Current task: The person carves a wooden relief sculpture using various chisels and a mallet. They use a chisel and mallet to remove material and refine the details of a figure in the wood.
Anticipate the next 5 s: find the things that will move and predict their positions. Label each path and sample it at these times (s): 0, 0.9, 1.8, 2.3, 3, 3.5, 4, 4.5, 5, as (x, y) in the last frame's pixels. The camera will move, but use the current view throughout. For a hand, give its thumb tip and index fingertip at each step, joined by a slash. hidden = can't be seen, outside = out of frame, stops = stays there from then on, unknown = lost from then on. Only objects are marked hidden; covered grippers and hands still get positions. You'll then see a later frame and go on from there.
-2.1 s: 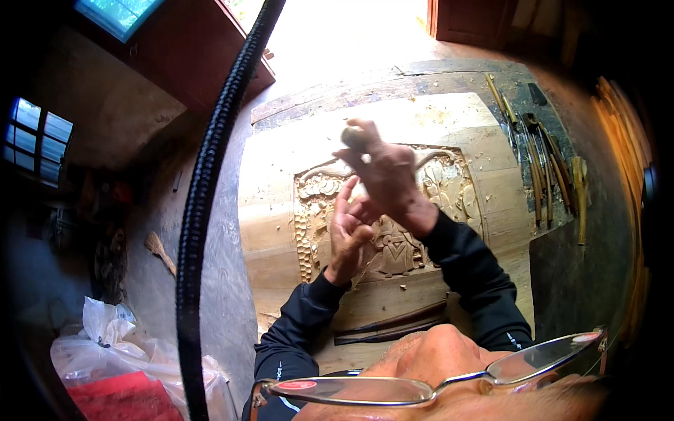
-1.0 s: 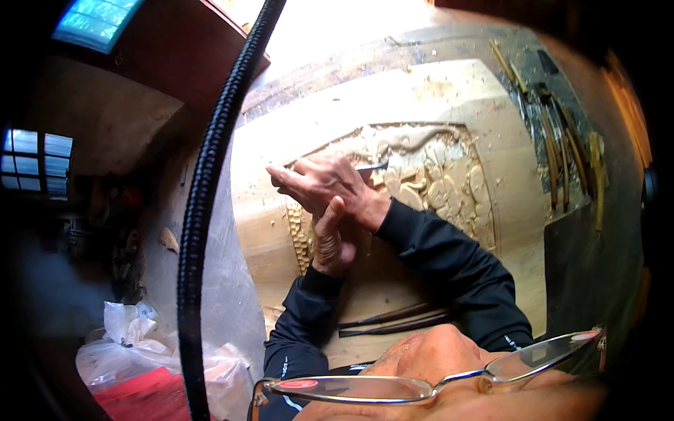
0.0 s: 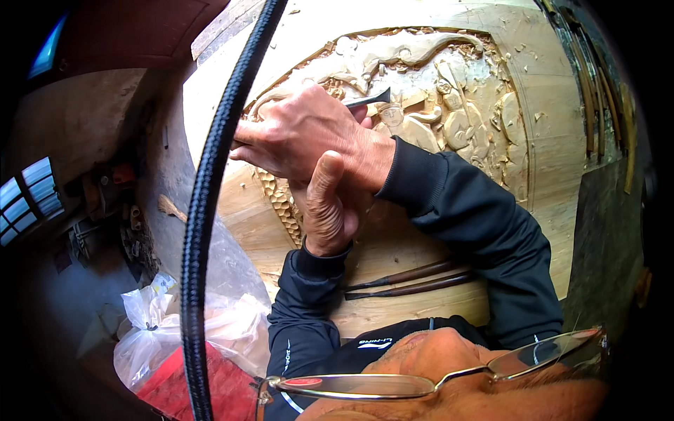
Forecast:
fishtail chisel with wooden handle: (314, 116) (316, 114) (317, 115) (319, 114) (317, 114) (319, 111) (326, 112) (313, 123) (328, 156)
right hand: (248, 151)/(245, 133) (241, 156)/(250, 136) (235, 154)/(246, 134) (242, 153)/(252, 132) (237, 156)/(244, 133) (237, 152)/(246, 130) (241, 145)/(239, 118) (242, 170)/(235, 146) (266, 219)/(258, 186)

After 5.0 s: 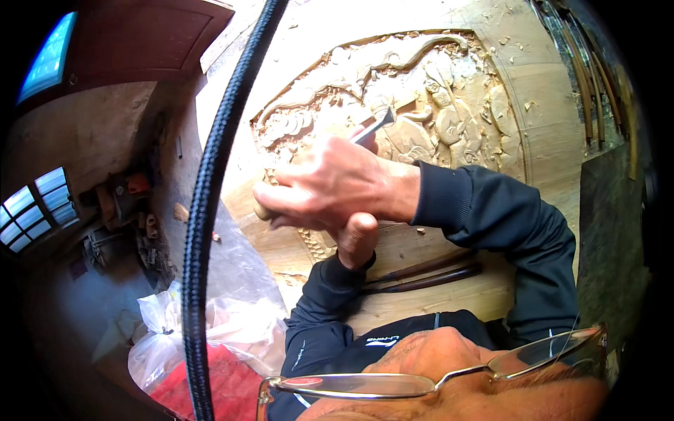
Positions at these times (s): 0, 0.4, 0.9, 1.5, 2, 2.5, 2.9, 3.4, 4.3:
fishtail chisel with wooden handle: (329, 158) (329, 159) (326, 148) (332, 152) (363, 54) (332, 66) (491, 133) (474, 148) (465, 124)
left hand: (333, 219)/(331, 143) (358, 220)/(351, 146) (353, 205)/(338, 134) (376, 216)/(351, 135) (351, 112)/(342, 99) (350, 86)/(338, 83) (507, 183)/(506, 133) (516, 202)/(480, 141) (517, 173)/(474, 126)
right hand: (274, 218)/(267, 188) (271, 216)/(264, 182) (265, 203)/(262, 170) (277, 207)/(281, 185) outside (320, 41)/(309, 21) (553, 133)/(540, 143) (501, 173)/(499, 150) (485, 153)/(489, 125)

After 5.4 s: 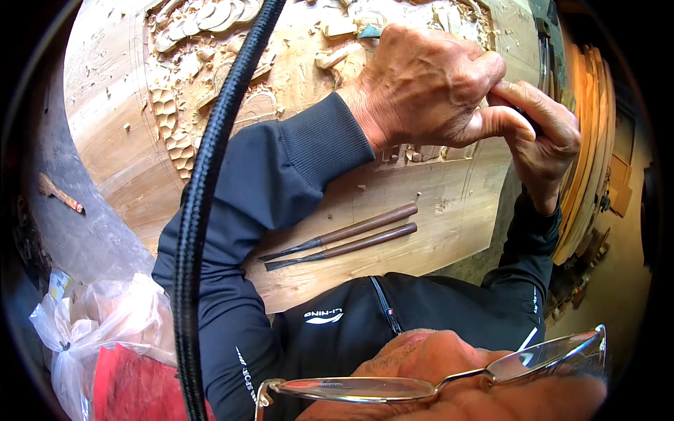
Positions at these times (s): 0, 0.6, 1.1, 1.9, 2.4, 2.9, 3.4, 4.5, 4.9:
fishtail chisel with wooden handle: (458, 82) (464, 79) (457, 74) (462, 91) (454, 120) (456, 145) (583, 81) hidden hidden
fishtail chisel with wooden handle: hidden hidden hidden hidden hidden hidden hidden (563, 93) (500, 81)
left hand: (520, 139)/(471, 81) (521, 134)/(477, 82) (519, 130)/(473, 79) (513, 151)/(471, 89) (481, 184)/(453, 126) (484, 178)/(482, 136) (462, 138)/(457, 126) (468, 156)/(483, 145) (513, 149)/(542, 80)
right hand: (486, 108)/(492, 81) (488, 109)/(492, 80) (485, 107)/(489, 79) (479, 119)/(491, 97) (457, 154)/(468, 134) (474, 180)/(480, 156) (589, 85)/(582, 79) (569, 94)/(563, 72) (518, 100)/(507, 93)

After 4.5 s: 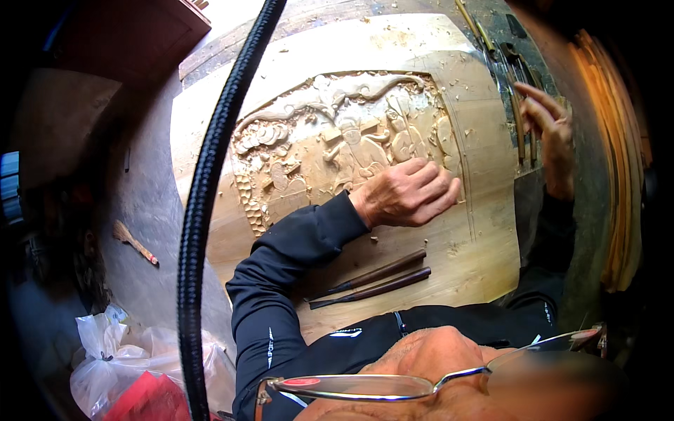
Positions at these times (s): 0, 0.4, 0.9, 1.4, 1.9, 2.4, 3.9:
fishtail chisel with wooden handle: (526, 103) (454, 128) (435, 119) (440, 121) (441, 123) (442, 120) (438, 109)
left hand: (448, 197)/(453, 183) (484, 176)/(478, 107) (465, 137)/(451, 88) (463, 133)/(455, 106) (453, 125)/(447, 119) (465, 126)/(463, 96) (449, 107)/(452, 90)
right hand: (529, 100)/(518, 84) (475, 135)/(466, 134) (450, 124)/(445, 111) (460, 130)/(456, 117) (460, 126)/(462, 121) (469, 123)/(466, 117) (462, 104)/(454, 99)

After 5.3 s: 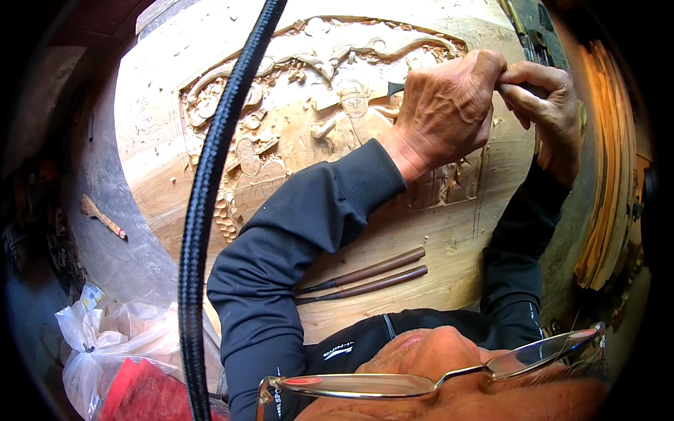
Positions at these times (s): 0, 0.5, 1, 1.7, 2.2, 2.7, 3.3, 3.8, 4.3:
fishtail chisel with wooden handle: (472, 84) (471, 85) (466, 85) (466, 85) (466, 86) (465, 90) (464, 93) (456, 105) (488, 106)
left hand: (487, 90)/(493, 73) (486, 89)/(489, 74) (481, 90)/(484, 73) (477, 86)/(488, 66) (480, 88)/(491, 69) (479, 89)/(488, 70) (481, 90)/(482, 74) (482, 93)/(482, 85) (512, 117)/(525, 99)
right hand: (503, 85)/(493, 79) (501, 84)/(491, 77) (497, 86)/(486, 77) (492, 86)/(481, 77) (496, 86)/(486, 76) (495, 91)/(483, 83) (493, 95)/(483, 87) (486, 112)/(476, 100) (524, 119)/(514, 110)

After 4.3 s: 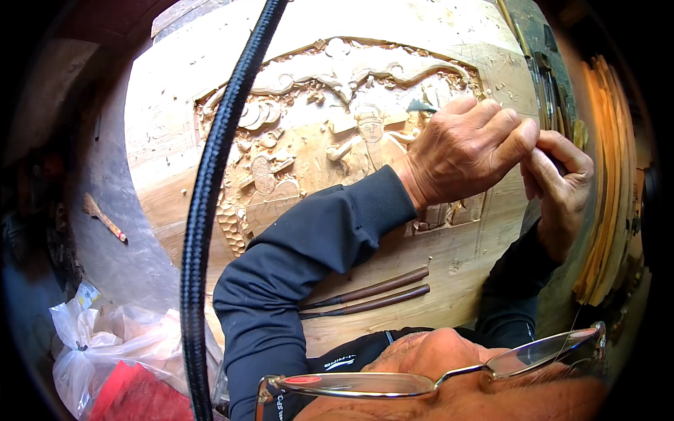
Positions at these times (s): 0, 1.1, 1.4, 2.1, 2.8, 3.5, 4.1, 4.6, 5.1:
fishtail chisel with wooden handle: (495, 133) (539, 192) (577, 206) (262, 167) (270, 177) stops
left hand: (517, 143)/(530, 126) (504, 192)/(534, 177) (448, 219)/(457, 185) (272, 256)/(272, 147) (312, 245)/(266, 159) (319, 230)/(278, 172) (322, 231)/(266, 157) (314, 235)/(268, 168) (324, 223)/(282, 162)
right hand: (529, 144)/(520, 136) (567, 235)/(565, 176) (624, 205)/(593, 136) (190, 219)/(182, 187) (201, 248)/(190, 211) (198, 237)/(189, 203) (203, 249)/(192, 213) stops

